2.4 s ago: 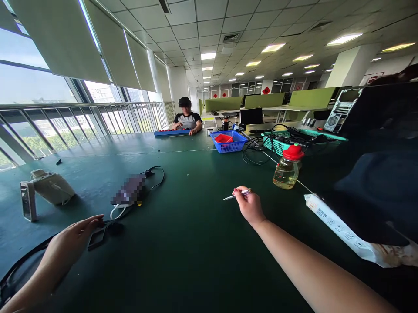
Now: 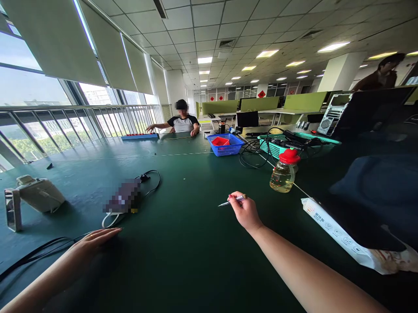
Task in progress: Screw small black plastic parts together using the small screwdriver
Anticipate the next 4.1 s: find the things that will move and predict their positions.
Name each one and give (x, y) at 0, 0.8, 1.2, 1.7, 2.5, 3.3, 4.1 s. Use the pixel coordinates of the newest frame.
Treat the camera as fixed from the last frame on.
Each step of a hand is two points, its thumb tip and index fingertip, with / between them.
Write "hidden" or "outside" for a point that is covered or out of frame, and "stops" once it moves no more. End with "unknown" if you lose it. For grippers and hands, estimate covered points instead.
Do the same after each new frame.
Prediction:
small silver screwdriver: (232, 201) (232, 201) (231, 199) (233, 201) (234, 202) (226, 211) (221, 221)
small black plastic part: hidden hidden (113, 232) (214, 199) stops
left hand: (102, 243)/(119, 231) (107, 245)/(121, 228) (116, 233)/(118, 225) (214, 206)/(216, 190) (216, 206)/(216, 198) (214, 207)/(215, 197) (212, 204)/(214, 196)
right hand: (229, 195)/(228, 202) (228, 195)/(228, 202) (228, 195)/(227, 202) (232, 195)/(229, 204) (230, 194)/(230, 206) (221, 207)/(221, 215) (216, 219)/(216, 221)

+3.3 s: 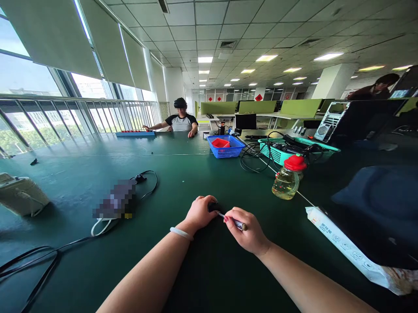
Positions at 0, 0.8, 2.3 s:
small silver screwdriver: (232, 221) (226, 231) (232, 220)
right hand: (227, 216)/(226, 225) (220, 228)/(220, 230) (224, 217)/(227, 220)

